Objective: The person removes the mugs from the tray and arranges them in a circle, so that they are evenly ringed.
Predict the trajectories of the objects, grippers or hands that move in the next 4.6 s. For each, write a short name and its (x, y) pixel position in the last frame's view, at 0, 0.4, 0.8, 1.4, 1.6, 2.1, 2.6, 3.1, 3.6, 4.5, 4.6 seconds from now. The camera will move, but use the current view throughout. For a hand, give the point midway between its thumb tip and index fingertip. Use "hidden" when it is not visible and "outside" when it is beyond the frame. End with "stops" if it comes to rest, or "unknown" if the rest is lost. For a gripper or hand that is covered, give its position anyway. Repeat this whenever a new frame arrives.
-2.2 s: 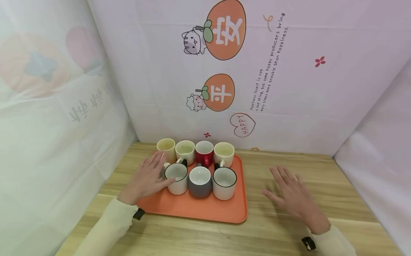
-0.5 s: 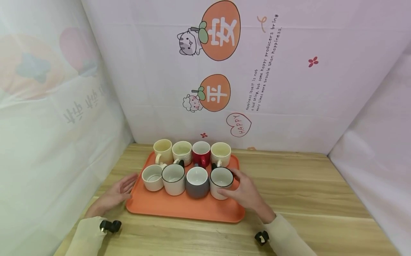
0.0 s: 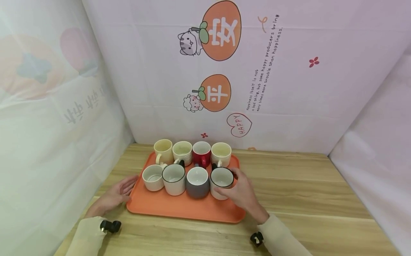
white mug with black rim: (222, 183) (222, 184) (224, 185) (241, 179) (250, 173) (277, 158) (289, 157) (290, 160) stops
right hand: (225, 179) (225, 179) (227, 182) (245, 175) (256, 168) (283, 154) (295, 152) (296, 156) (296, 157) (274, 153) (261, 157)

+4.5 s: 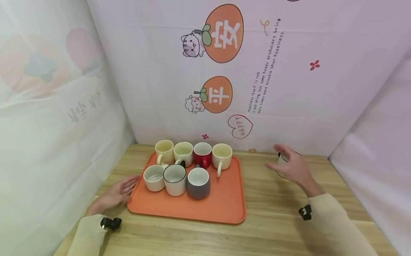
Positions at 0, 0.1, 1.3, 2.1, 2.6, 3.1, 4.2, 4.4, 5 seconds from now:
gray mug: (198, 183) (198, 183) (198, 183) (198, 183) (200, 184) (209, 188) (280, 182) (297, 183) (317, 176)
right hand: (274, 155) (262, 158) (205, 180) (201, 179) (203, 180) (211, 185) (283, 179) (301, 179) (323, 172)

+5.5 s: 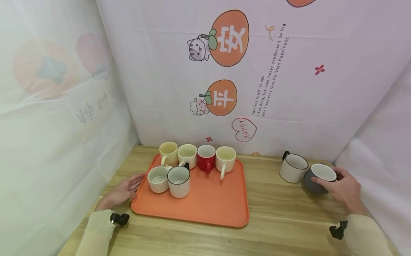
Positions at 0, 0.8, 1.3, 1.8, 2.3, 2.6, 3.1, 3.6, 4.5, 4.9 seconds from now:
white mug with black rim: (179, 181) (179, 181) (179, 181) (179, 181) (179, 181) (179, 181) (178, 182) (179, 183) (227, 189) (274, 191)
right hand: (326, 175) (324, 176) (310, 162) (251, 164) (204, 174) (189, 177) (181, 179) (182, 180) (230, 185) (279, 185)

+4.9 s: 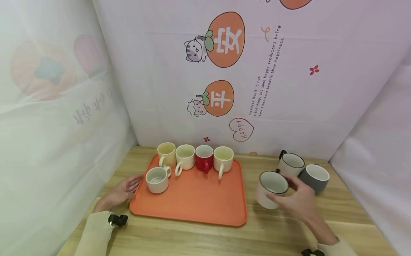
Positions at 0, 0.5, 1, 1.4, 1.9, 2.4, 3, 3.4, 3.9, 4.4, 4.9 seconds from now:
white mug with black rim: (272, 189) (320, 196) (334, 198) stops
right hand: (276, 184) (330, 191) (341, 196) (339, 197) (340, 197) (344, 195) (295, 173) (240, 174) (187, 177) (162, 180) (158, 180)

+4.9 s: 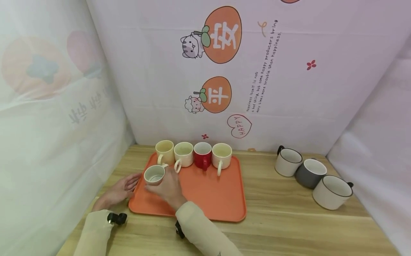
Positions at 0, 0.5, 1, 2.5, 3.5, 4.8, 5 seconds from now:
short white mug: (155, 176) (155, 178) (151, 191) (258, 174) (266, 172) (269, 167) (270, 166)
right hand: (157, 178) (157, 177) (156, 190) (264, 173) (274, 171) stops

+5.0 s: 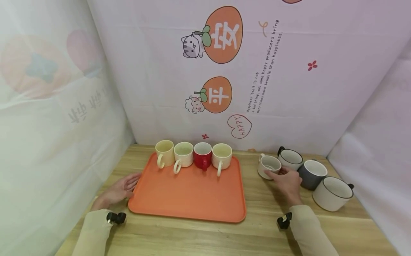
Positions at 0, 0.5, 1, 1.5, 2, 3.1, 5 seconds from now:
cream mug: (222, 156) (222, 156) (222, 156) (222, 156) (222, 155) (223, 159) (325, 207)
right hand: (275, 169) (276, 169) (272, 162) (238, 164) (222, 167) (235, 167) (355, 221)

